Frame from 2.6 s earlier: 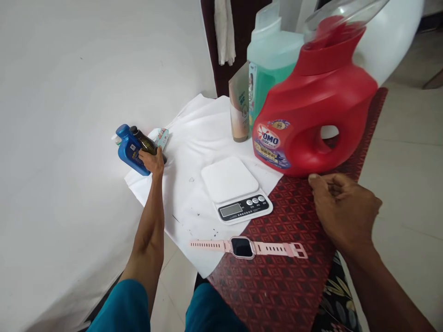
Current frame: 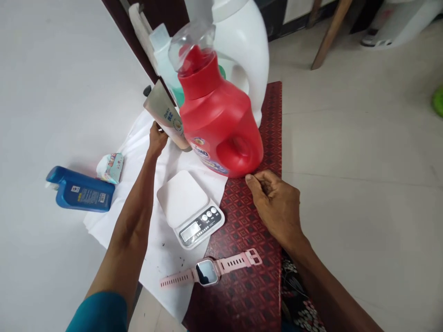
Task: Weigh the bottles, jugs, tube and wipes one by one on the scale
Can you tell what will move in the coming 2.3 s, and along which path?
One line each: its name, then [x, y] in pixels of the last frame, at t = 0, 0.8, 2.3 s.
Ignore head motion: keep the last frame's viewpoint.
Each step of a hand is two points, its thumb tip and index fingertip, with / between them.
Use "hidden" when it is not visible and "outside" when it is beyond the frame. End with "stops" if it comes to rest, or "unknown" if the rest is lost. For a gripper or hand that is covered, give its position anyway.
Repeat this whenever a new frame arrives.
dark olive pump bottle: [155, 113] [161, 124] [161, 124]
blue plastic bottle: [82, 191] [84, 192] [150, 178]
left hand: [175, 127]/[167, 121] [89, 195]/[67, 199] [157, 209]/[139, 184]
right hand: [246, 175]/[252, 190] [241, 185]/[247, 190] [234, 209]/[241, 206]

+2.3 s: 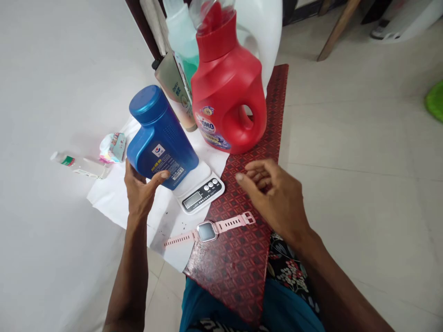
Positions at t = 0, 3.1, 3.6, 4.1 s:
blue plastic bottle: [161, 143] [155, 96] stops
clear bottle with white cap and green label: [82, 165] [78, 173] [140, 160] [155, 150]
pink smartwatch: [206, 231] hidden hidden [219, 262]
left hand: [169, 168]/[149, 151] [92, 174]/[82, 178] [164, 175]/[148, 161] [179, 163]/[159, 151]

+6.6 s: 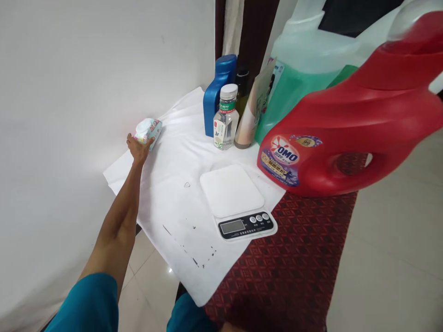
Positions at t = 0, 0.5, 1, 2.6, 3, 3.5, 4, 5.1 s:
pastel pack of wet wipes: [148, 132] [152, 144] [231, 174] [253, 179] [186, 126] [205, 125] [200, 135] [200, 135]
pink smartwatch: hidden hidden hidden [324, 284] [312, 261] [371, 270] hidden [242, 285]
left hand: [153, 141]/[133, 133] [152, 152]/[137, 147] [212, 187]/[194, 163] [222, 186]/[204, 163] [176, 133]/[162, 127] [200, 133]/[181, 120] [176, 183]/[162, 171] [199, 143]/[175, 124]

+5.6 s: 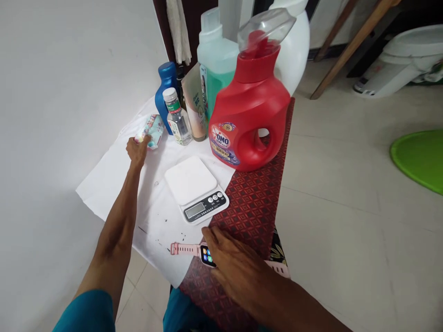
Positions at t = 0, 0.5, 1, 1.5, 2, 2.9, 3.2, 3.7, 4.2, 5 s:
clear bottle with white cap and green label: [177, 119] [177, 119] [177, 119] [177, 119] [177, 119] [177, 119] [177, 119] [177, 117] [172, 126] [166, 160]
pastel pack of wet wipes: [161, 147] [172, 160] [193, 172] [193, 172] [177, 167] [96, 161] [97, 158] [95, 162] stops
pink smartwatch: [209, 255] [202, 247] [202, 248] [202, 248] [202, 248] [203, 249] [203, 249] [202, 249] [205, 250] [202, 248]
right hand: [215, 264]/[199, 243] [206, 257]/[198, 247] [243, 197]/[251, 207] [245, 183]/[255, 196] [200, 259]/[200, 232] [203, 249]/[197, 243] [202, 252]/[197, 244] [206, 259]/[202, 240] [202, 254]/[198, 244] [203, 251]/[197, 245]

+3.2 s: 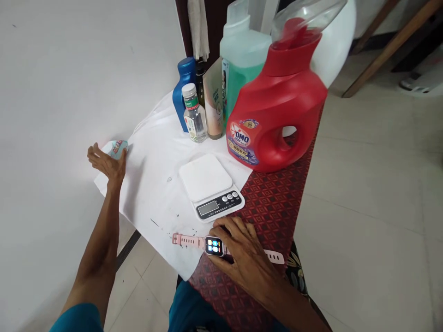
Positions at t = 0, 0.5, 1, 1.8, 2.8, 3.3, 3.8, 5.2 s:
blue plastic bottle: [183, 92] [183, 92] [183, 92] [183, 92] [183, 92] [183, 92] [183, 92] [159, 136]
clear bottle with white cap and green label: [195, 115] [195, 113] [189, 121] [183, 155] [185, 155] [130, 126] [123, 121] [123, 122]
left hand: [128, 150]/[102, 143] [205, 126]/[189, 116] [195, 127]/[181, 128] [197, 170]/[183, 156] [197, 170]/[182, 160] [139, 131]/[131, 132] [138, 124]/[116, 124] [161, 149]/[149, 141]
right hand: [214, 249]/[210, 241] [218, 257]/[215, 237] [214, 252]/[211, 241] [215, 248]/[209, 241] [253, 185]/[267, 199] [255, 181]/[267, 197] [259, 179]/[268, 195] [255, 182]/[267, 195]

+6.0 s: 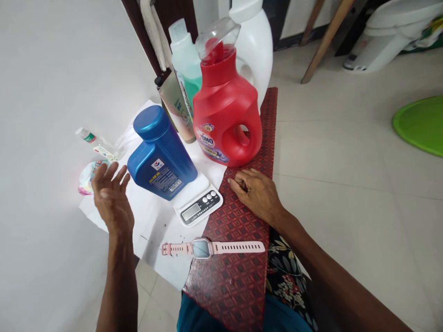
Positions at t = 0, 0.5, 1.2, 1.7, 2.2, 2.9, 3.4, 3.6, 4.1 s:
dark olive pump bottle: [162, 92] [162, 92] [162, 92] [162, 92] [157, 108] [143, 155] [178, 173] [182, 174] [170, 167]
blue plastic bottle: [161, 157] [162, 157] [92, 170] [91, 166] stops
left hand: [103, 189]/[109, 164] [172, 173]/[152, 164] [97, 171]/[86, 181] [144, 137]/[123, 127] unknown

